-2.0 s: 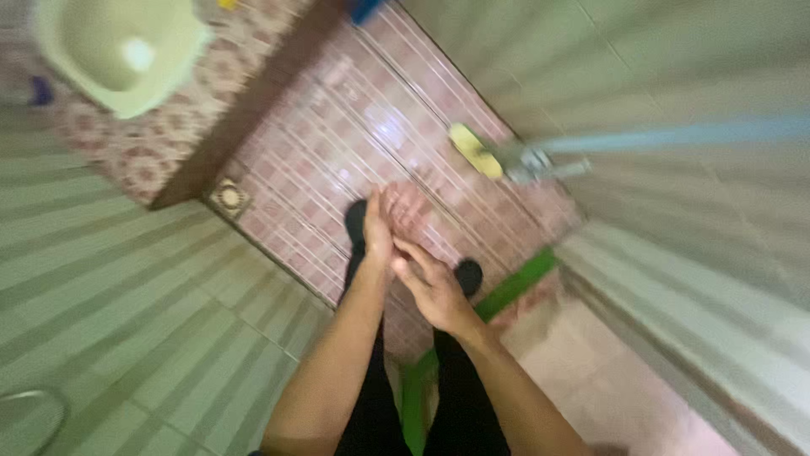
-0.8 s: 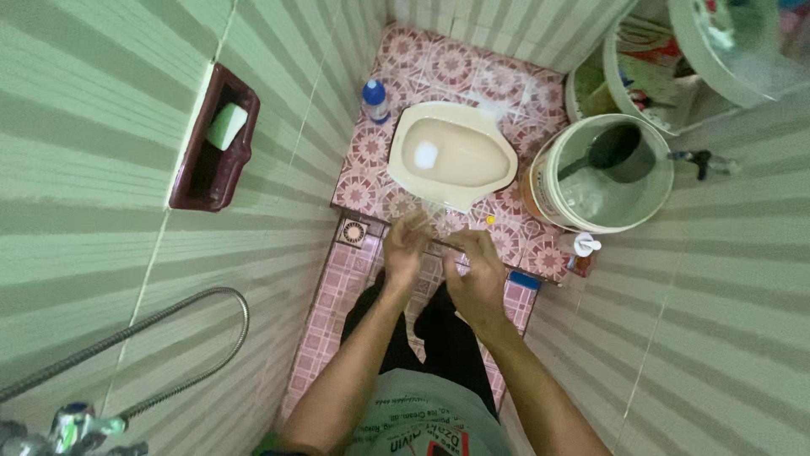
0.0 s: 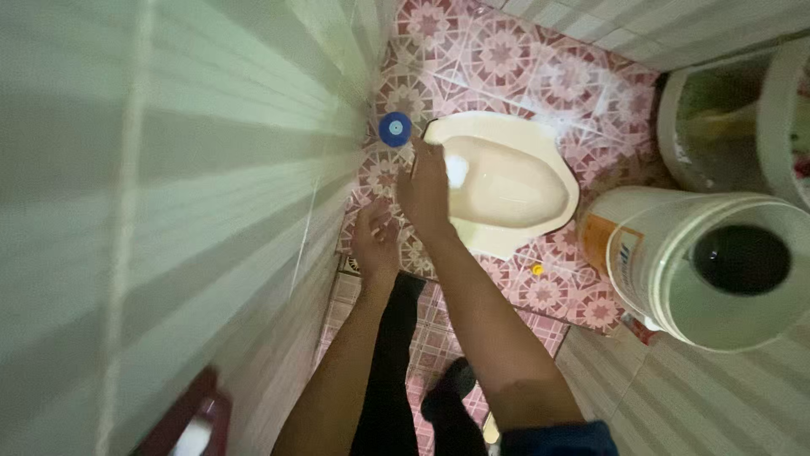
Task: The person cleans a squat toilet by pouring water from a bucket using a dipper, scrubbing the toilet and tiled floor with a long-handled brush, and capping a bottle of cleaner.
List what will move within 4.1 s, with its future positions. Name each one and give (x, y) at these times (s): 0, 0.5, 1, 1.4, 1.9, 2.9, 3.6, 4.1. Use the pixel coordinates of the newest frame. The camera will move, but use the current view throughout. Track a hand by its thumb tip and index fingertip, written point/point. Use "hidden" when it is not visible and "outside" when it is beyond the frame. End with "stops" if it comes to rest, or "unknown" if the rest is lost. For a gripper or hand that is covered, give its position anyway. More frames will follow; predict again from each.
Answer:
blue cleaner bottle: (395, 129) (403, 161) (431, 272) (423, 301) (428, 305) (468, 375) (512, 392) outside
small yellow bottle cap: (537, 269) (537, 269) (537, 269) (499, 263) (506, 299) outside outside outside
left hand: (394, 224)/(382, 204) (418, 212)/(396, 188) (467, 276)/(462, 253) (460, 309)/(454, 285) (460, 315)/(458, 294) outside/(527, 436) outside outside
right hand: (401, 161)/(411, 133) (425, 179)/(422, 178) (510, 271)/(519, 268) (486, 265)/(491, 256) (498, 303)/(499, 293) outside outside outside

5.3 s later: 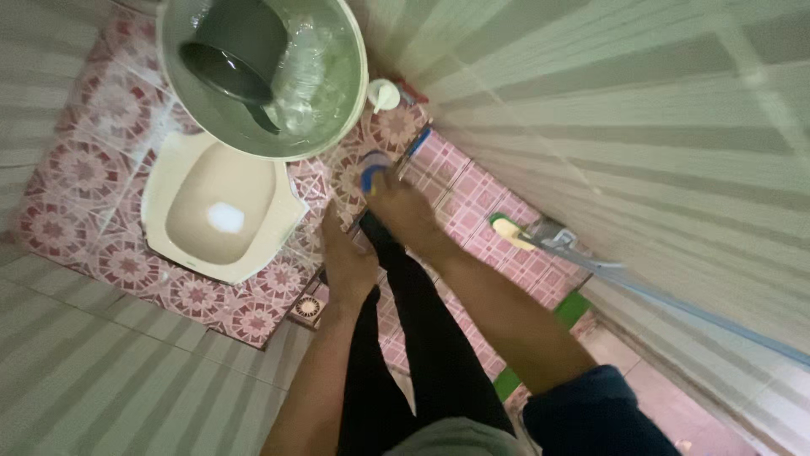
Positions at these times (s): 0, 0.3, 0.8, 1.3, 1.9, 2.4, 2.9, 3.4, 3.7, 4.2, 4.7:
blue cleaner bottle: (375, 172) (386, 162) (385, 137) (374, 141) stops
small yellow bottle cap: (377, 181) (391, 165) (387, 141) (372, 143) stops
dark green water dipper: (234, 53) (234, 53) (234, 53) (234, 53) (247, 57) (254, 63) (252, 102) (404, 265) (400, 241) (324, 258) (365, 232)
left hand: (375, 236)/(329, 198) (361, 235)/(343, 195) (368, 231)/(349, 196) (306, 199)/(259, 152) (299, 283)/(262, 256) (309, 301)/(276, 279) (277, 370)/(226, 346) outside (350, 439)/(316, 434) (346, 399)/(316, 399) (332, 410)/(299, 412)
right hand: (385, 198)/(364, 174) (387, 169)/(396, 148) (383, 144)/(392, 131) (316, 153)/(322, 134) (255, 113)/(262, 100) (294, 110)/(289, 87) (287, 152)/(292, 163) (439, 280)/(441, 290) (404, 250)/(404, 255) (344, 268)/(351, 270) (370, 254)/(375, 260)

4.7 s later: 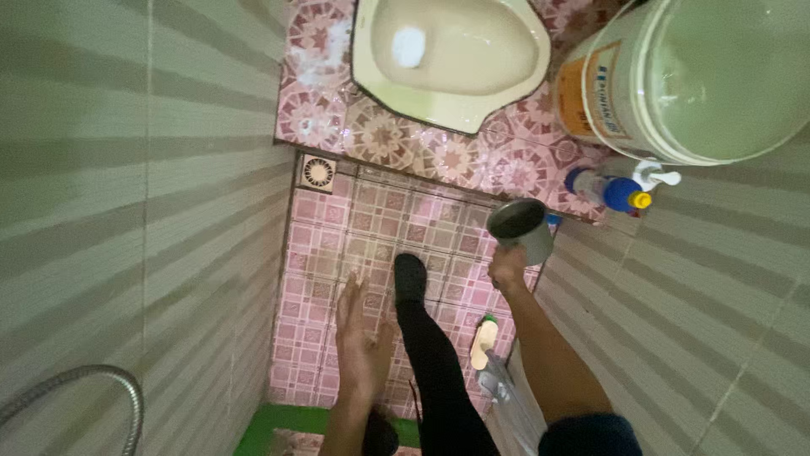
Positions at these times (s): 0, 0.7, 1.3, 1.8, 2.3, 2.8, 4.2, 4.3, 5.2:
dark green water dipper: (520, 228) (489, 91) (560, 202) (718, 170) (761, 121) (715, 101) outside outside outside
left hand: (391, 318)/(366, 277) (416, 335)/(387, 290) (406, 330)/(364, 256) (434, 312)/(423, 210) (531, 317)/(536, 239) (460, 331)/(449, 259) outside/(372, 13) outside/(344, 14) (364, 97)/(360, 96)
right hand: (497, 243)/(492, 250) (448, 147)/(466, 142) (510, 274)/(500, 270) (596, 250)/(572, 261) (674, 159)/(665, 168) (655, 145)/(649, 154) (457, 106)/(462, 101) (443, 86)/(442, 100) outside

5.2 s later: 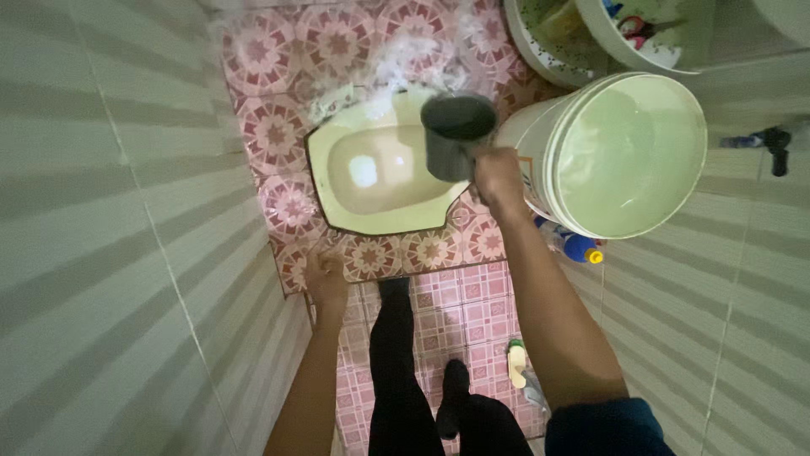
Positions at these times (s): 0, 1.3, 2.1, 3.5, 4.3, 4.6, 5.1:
dark green water dipper: (457, 134) (490, 231) (607, 207) (338, 166) (457, 282) (480, 326) (489, 325)
left hand: (334, 258)/(330, 255) (389, 272)/(379, 248) (448, 340)/(439, 311) (311, 387)/(288, 372) (398, 364)/(385, 338) (421, 390)/(414, 362) (366, 434)/(353, 412)
right hand: (471, 148)/(461, 164) (504, 293)/(498, 279) (573, 237)/(572, 232) (356, 169)/(354, 180) (471, 322)/(464, 316) (487, 371)/(482, 360) (480, 331)/(483, 342)

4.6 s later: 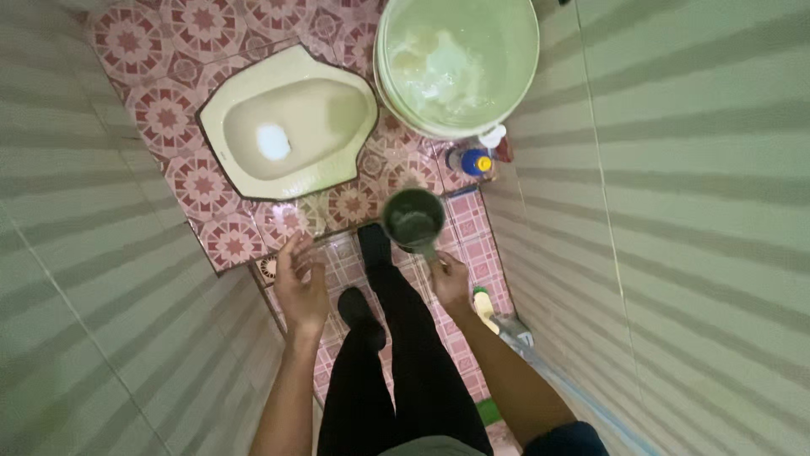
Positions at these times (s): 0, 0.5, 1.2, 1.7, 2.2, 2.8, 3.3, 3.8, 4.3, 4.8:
dark green water dipper: (414, 219) (450, 235) (319, 199) (326, 231) (445, 65) (430, 64) (401, 49) (91, 108) (154, 152) (170, 137)
left hand: (316, 260)/(297, 231) (293, 329)/(276, 310) (272, 351)/(248, 333) (254, 343)/(230, 321) (288, 273)/(265, 245) (285, 239)/(256, 215) (232, 183)/(229, 182) (159, 115)/(156, 119) (48, 133)/(52, 126) (36, 209)/outside
right hand: (432, 262)/(428, 254) (441, 243)/(449, 253) (319, 254)/(329, 236) (344, 288)/(353, 294) (438, 122)/(449, 121) (428, 105)/(439, 108) (429, 118)/(430, 128) (136, 185)/(157, 167) (193, 191)/(203, 201) (179, 127)/(190, 143)

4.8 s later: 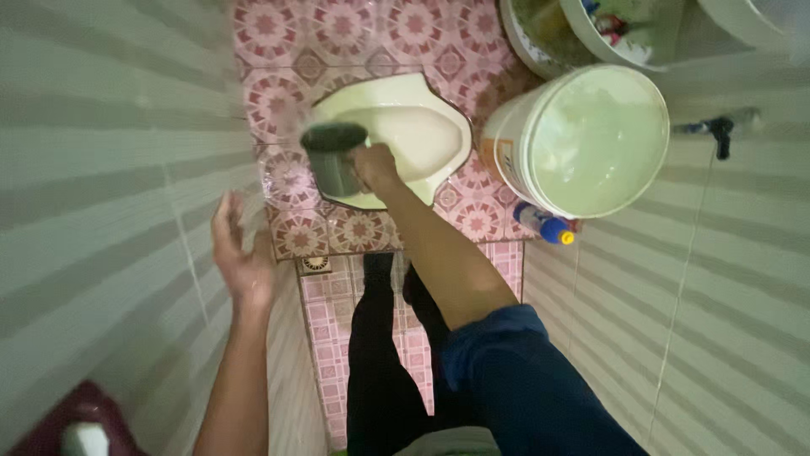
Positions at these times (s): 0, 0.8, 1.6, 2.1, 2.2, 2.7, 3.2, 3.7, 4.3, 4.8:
dark green water dipper: (335, 157) (534, 174) (603, 159) stops
black tap handle: (721, 137) (721, 137) (721, 137) (725, 172) (717, 167) (771, 173) (771, 173) hidden hidden hidden
left hand: (267, 222)/(230, 189) (445, 204)/(437, 173) (556, 314)/(577, 277) (567, 314)/(577, 270) (561, 313)/(571, 271) (558, 320)/(575, 283) (518, 399)/(534, 366) outside outside outside
right hand: (353, 155)/(358, 172) (540, 228)/(529, 229) (702, 191)/(751, 201) (659, 188)/(707, 166) (642, 193)/(689, 165) (626, 212)/(668, 182) (554, 342)/(563, 312) outside outside outside

